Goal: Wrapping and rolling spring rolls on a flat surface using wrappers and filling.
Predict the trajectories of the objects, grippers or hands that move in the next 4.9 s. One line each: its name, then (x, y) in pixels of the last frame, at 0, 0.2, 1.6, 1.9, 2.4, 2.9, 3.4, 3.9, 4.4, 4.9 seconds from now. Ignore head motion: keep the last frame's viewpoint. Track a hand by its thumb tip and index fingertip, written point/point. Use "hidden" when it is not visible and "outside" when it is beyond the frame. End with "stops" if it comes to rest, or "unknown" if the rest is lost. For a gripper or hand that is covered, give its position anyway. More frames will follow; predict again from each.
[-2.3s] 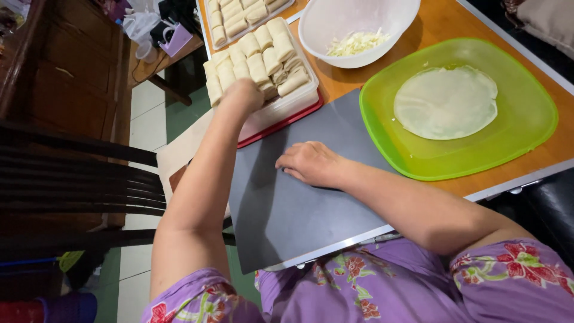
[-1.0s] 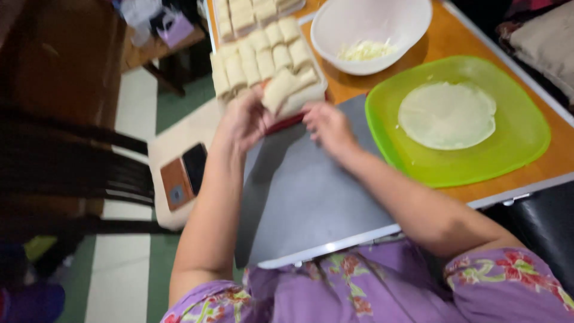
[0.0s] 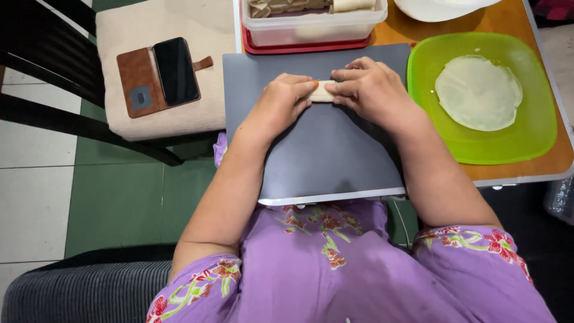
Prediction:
pale spring roll: (322, 92) (321, 87) (300, 8) outside outside outside outside (321, 9) stops
left hand: (309, 105)/(316, 84) (310, 94)/(314, 78) (272, 25)/(266, 4) outside (262, 9)/(270, 5) (278, 7)/(274, 9) outside (284, 15)/(275, 10) (290, 7)/(285, 9) outside
right hand: (335, 102)/(327, 84) (327, 107)/(323, 79) (337, 65)/(332, 52) (324, 74)/(322, 57) (321, 84)/(319, 70) (320, 88)/(319, 76) (319, 91)/(317, 79) (320, 94)/(318, 84) (322, 98)/(320, 88) (324, 96)/(322, 87)

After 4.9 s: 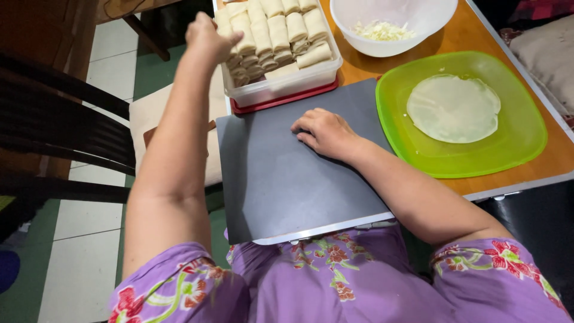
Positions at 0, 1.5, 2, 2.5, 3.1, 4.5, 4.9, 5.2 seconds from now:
pale spring roll: (223, 27) (304, 142) (306, 144) (301, 143) (294, 148) stops
left hand: (240, 35)/(212, 24) (295, 139)/(298, 132) (299, 148)/(298, 137) (292, 140)/(288, 124) (285, 133)/(284, 122) (290, 144)/(289, 128) stops
right hand: (298, 138)/(295, 130) (312, 123)/(309, 118) (314, 142)/(313, 134) (306, 143)/(307, 134) (292, 147)/(295, 139) (301, 148)/(300, 141) (298, 150)/(296, 143) (295, 153)/(292, 146)

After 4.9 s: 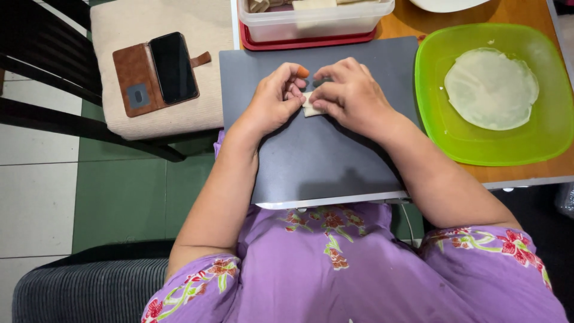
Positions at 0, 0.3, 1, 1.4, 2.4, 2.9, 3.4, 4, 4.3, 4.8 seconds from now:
pale spring roll: (314, 104) (313, 105) (319, 104) (323, 103) (325, 102) (347, 91) outside outside outside hidden
left hand: (303, 97)/(306, 77) (302, 96)/(303, 76) (302, 96)/(302, 74) (315, 104)/(316, 87) (315, 98)/(313, 81) (329, 98)/(333, 81) outside outside outside outside/(267, 3)
right hand: (317, 107)/(317, 98) (313, 111)/(312, 102) (330, 102)/(323, 91) (340, 97)/(343, 91) (329, 94)/(335, 85) (346, 57)/(348, 47) (332, 67)/(333, 54) (329, 77)/(329, 65) stops

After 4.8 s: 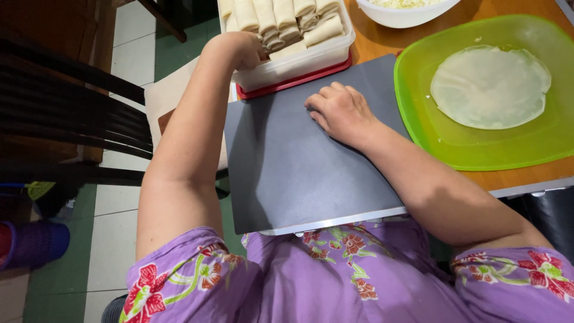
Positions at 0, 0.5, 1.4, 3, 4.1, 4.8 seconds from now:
pale spring roll: (247, 14) (247, 14) (247, 14) (249, 13) (304, 103) (304, 103)
left hand: (248, 66)/(266, 64) (244, 63)/(269, 63) (251, 65)/(260, 66) (254, 31)/outside (296, 90)/(312, 85) (313, 100)/(316, 87)
right hand: (312, 115)/(310, 107) (312, 116)/(312, 109) (315, 120)/(315, 115) (316, 122)/(316, 116) (321, 87)/(321, 69) (319, 91)/(317, 76)

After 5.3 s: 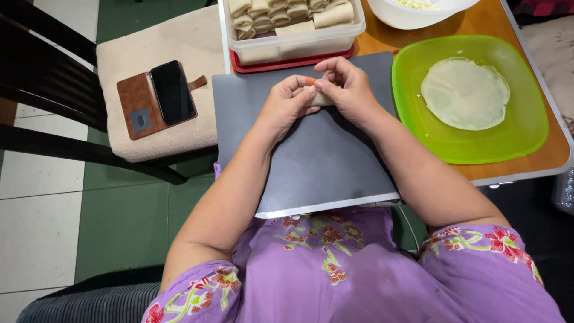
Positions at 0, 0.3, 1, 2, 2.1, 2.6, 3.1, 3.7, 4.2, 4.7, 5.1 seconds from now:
pale spring roll: (319, 96) (318, 89) (314, 87) (315, 91) (317, 90) (318, 92) (262, 18) (256, 26) (261, 35) hidden hidden
left hand: (313, 87)/(317, 84) (304, 80)/(310, 78) (298, 79)/(303, 77) (310, 88)/(313, 83) (310, 89)/(313, 82) (308, 88)/(316, 80) (261, 27)/(247, 1) (257, 28)/(248, 12) (261, 39)/(253, 29) (252, 41)/(253, 33) (257, 28)/(251, 21)
right hand: (318, 82)/(318, 70) (340, 58)/(330, 57) (336, 66)/(322, 74) (320, 85)/(320, 78) (320, 84)/(320, 77) (326, 90)/(323, 60) (315, 86)/(314, 71) (314, 95)/(310, 80) (312, 97)/(309, 85) (312, 98)/(310, 88) (312, 102)/(311, 92)

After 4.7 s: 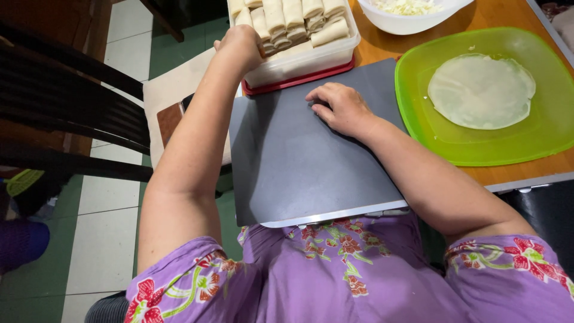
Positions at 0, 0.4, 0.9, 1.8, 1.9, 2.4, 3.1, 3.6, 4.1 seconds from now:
pale spring roll: (274, 17) (274, 17) (277, 5) (286, 33) (304, 61) (308, 91) (299, 127) (310, 135) (309, 134)
left hand: (261, 62)/(262, 55) (264, 50)/(259, 45) (286, 12)/(270, 2) (281, 37)/(265, 21) (295, 61)/(285, 46) (310, 94)/(294, 60) (321, 148)/(335, 126) (298, 130)/(294, 105) (298, 130)/(301, 103)
right hand: (313, 109)/(310, 99) (314, 112)/(311, 103) (314, 113)/(312, 105) (324, 87)/(318, 84) (334, 72)/(319, 75) (324, 78)/(330, 52) (338, 89)/(326, 84) (320, 117)/(322, 111) (320, 119)/(317, 109)

